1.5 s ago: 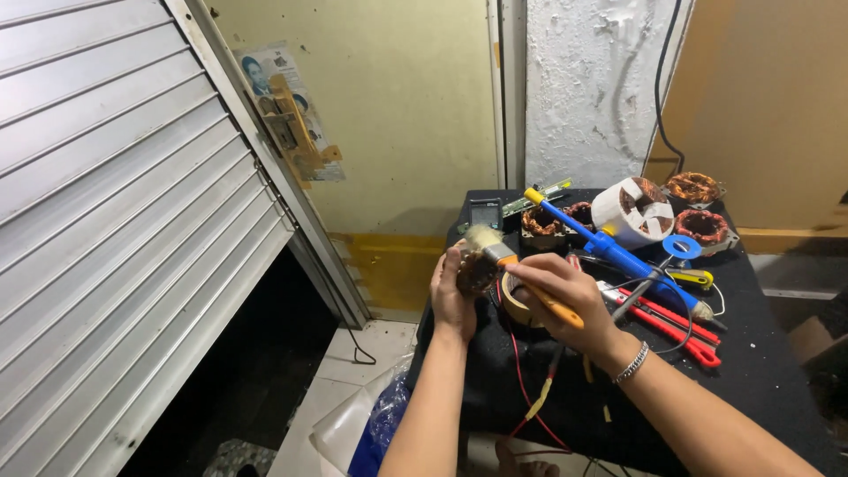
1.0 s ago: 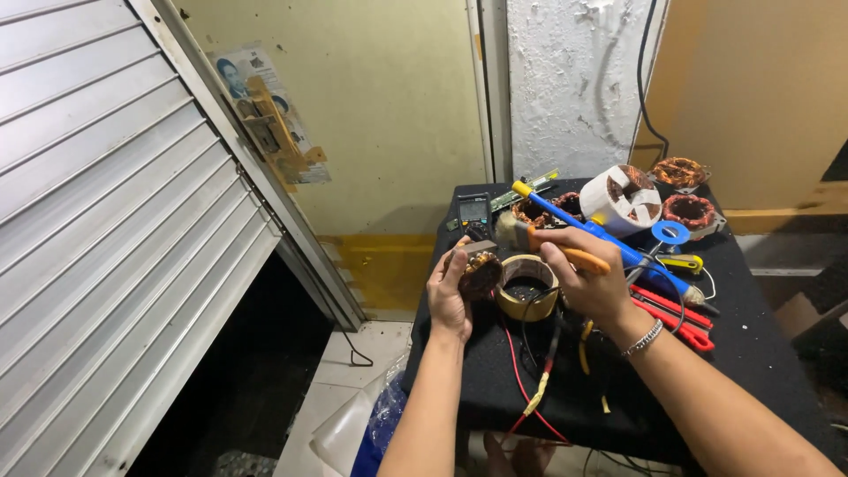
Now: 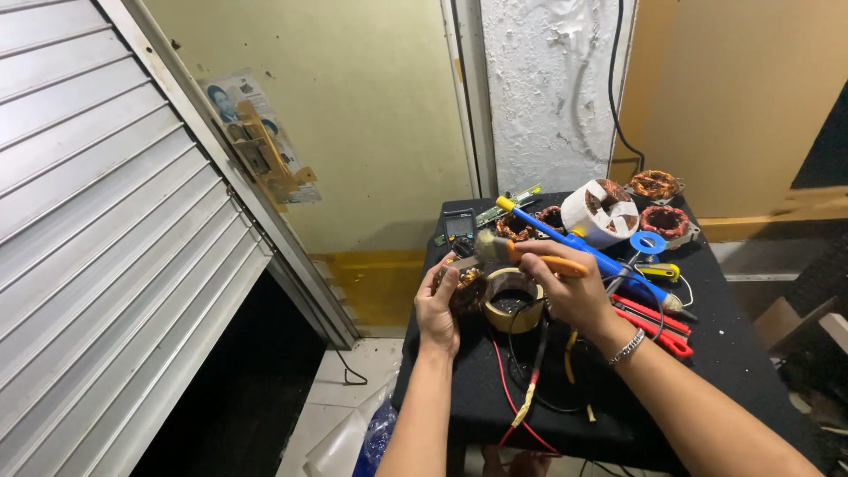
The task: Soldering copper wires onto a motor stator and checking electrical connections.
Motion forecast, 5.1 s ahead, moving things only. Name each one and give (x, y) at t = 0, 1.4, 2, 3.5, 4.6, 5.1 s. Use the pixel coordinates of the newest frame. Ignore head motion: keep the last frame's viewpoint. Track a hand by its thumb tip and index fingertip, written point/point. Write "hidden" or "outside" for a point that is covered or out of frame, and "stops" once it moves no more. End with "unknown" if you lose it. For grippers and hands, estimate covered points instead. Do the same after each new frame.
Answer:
small motor stator with copper windings: (465, 285) (451, 293) (460, 294) (458, 302) stops
paintbrush with orange handle: (530, 257) (538, 262) (516, 280) (533, 269) (556, 243) (558, 269)
red-handled wire stripper: (652, 326) (652, 326) (652, 326) (652, 326) (652, 326) (633, 308)
left hand: (460, 266)/(454, 253) (447, 267)/(440, 270) (442, 289)/(432, 271) (444, 301)/(443, 276) (440, 300)/(435, 278) (437, 301)/(434, 282)
right hand: (525, 255)/(511, 243) (530, 255)/(526, 251) (504, 278)/(492, 273) (527, 259)/(521, 258) (571, 230)/(572, 229) (678, 323)/(678, 317)

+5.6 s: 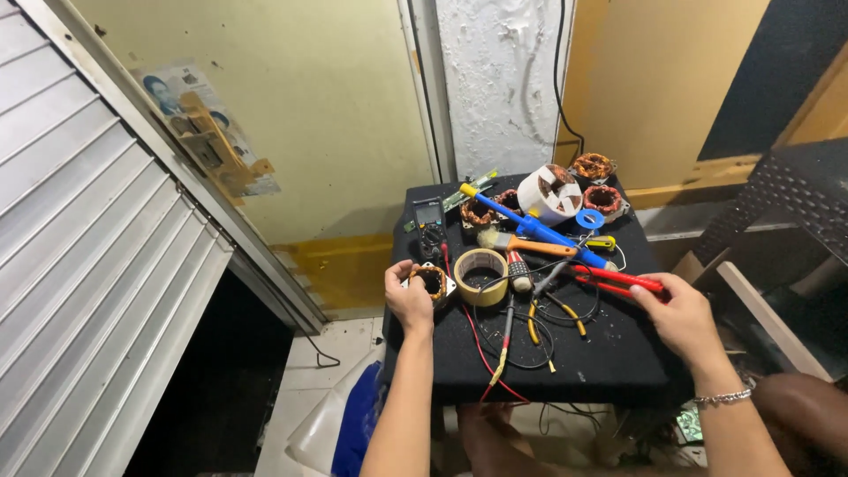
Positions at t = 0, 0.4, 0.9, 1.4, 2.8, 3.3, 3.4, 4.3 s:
small motor stator with copper windings: (429, 281) (428, 283) (414, 287) (398, 286) (482, 220) (485, 221) (486, 220) (474, 232)
red-handled wire stripper: (613, 280) (660, 286) (655, 262) (636, 216) (512, 189) stops
left hand: (414, 283)/(410, 265) (457, 306)/(404, 262) (426, 293)/(404, 273) (396, 283)/(399, 272) (485, 235)/(470, 212) (488, 236)/(473, 214) (489, 236)/(472, 213) (476, 229)/(473, 209)
right hand: (637, 290)/(634, 285) (708, 295)/(708, 295) (683, 280)/(688, 276) (653, 241)/(655, 210) (519, 220)/(515, 210) (510, 219)/(510, 215) stops

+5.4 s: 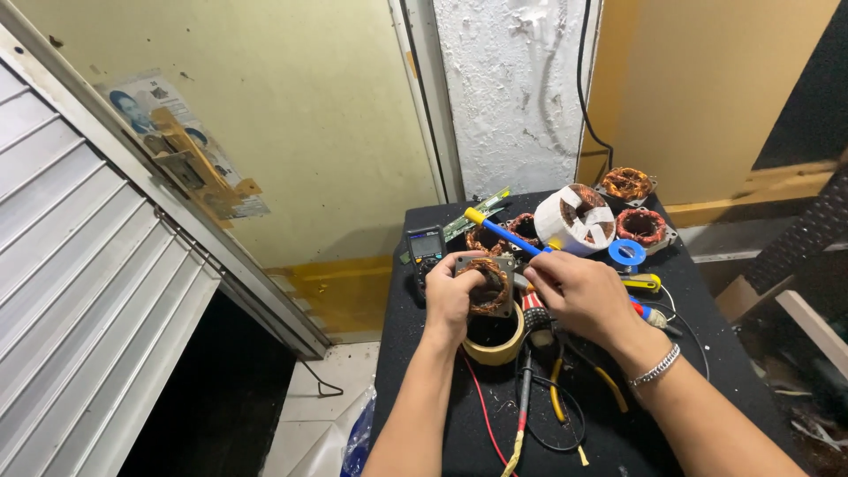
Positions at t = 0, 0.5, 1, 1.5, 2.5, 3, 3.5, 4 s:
small motor stator with copper windings: (485, 285) (489, 286) (484, 279) (483, 278) (483, 276) (474, 270) (484, 280) (491, 286)
red-handled wire stripper: (636, 306) (545, 270) (539, 280) (537, 284) (540, 289) (541, 276) (545, 283) (549, 285)
left hand: (485, 281)/(488, 251) (484, 285)/(497, 250) (478, 278)/(486, 248) (477, 274)/(483, 244) (475, 271)/(481, 245) (473, 258)/(461, 249) (483, 273)/(474, 258) (477, 277)/(473, 265)
right hand: (528, 271)/(532, 275) (530, 269)/(523, 261) (517, 277)/(520, 271) (509, 283)/(512, 279) (513, 290)/(518, 287) (519, 272)/(520, 267) (524, 283)/(525, 281) (524, 283)/(528, 287)

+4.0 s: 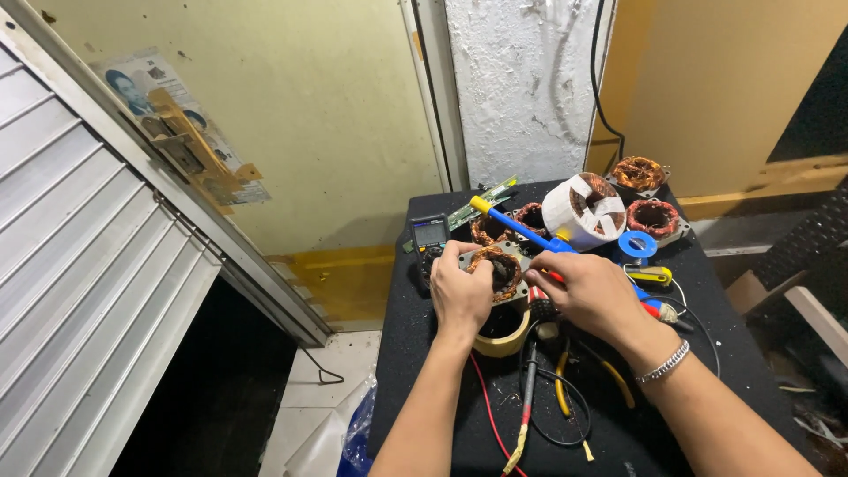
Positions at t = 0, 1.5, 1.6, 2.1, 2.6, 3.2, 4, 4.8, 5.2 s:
small motor stator with copper windings: (496, 276) (498, 297) stops
red-handled wire stripper: (556, 276) (562, 273) (560, 275) (559, 284) (559, 289) (661, 315) hidden hidden hidden
left hand: (482, 267)/(478, 254) (486, 287)/(483, 266) (486, 288)/(484, 272) (485, 291)/(502, 272) stops
right hand: (531, 273)/(535, 277) (538, 271)/(543, 272) (536, 275)/(540, 277) (532, 285)/(538, 285) (536, 291)/(541, 289) (535, 292)/(545, 290) (533, 296)/(541, 296) (535, 300)/(540, 297) (537, 291)/(546, 290)

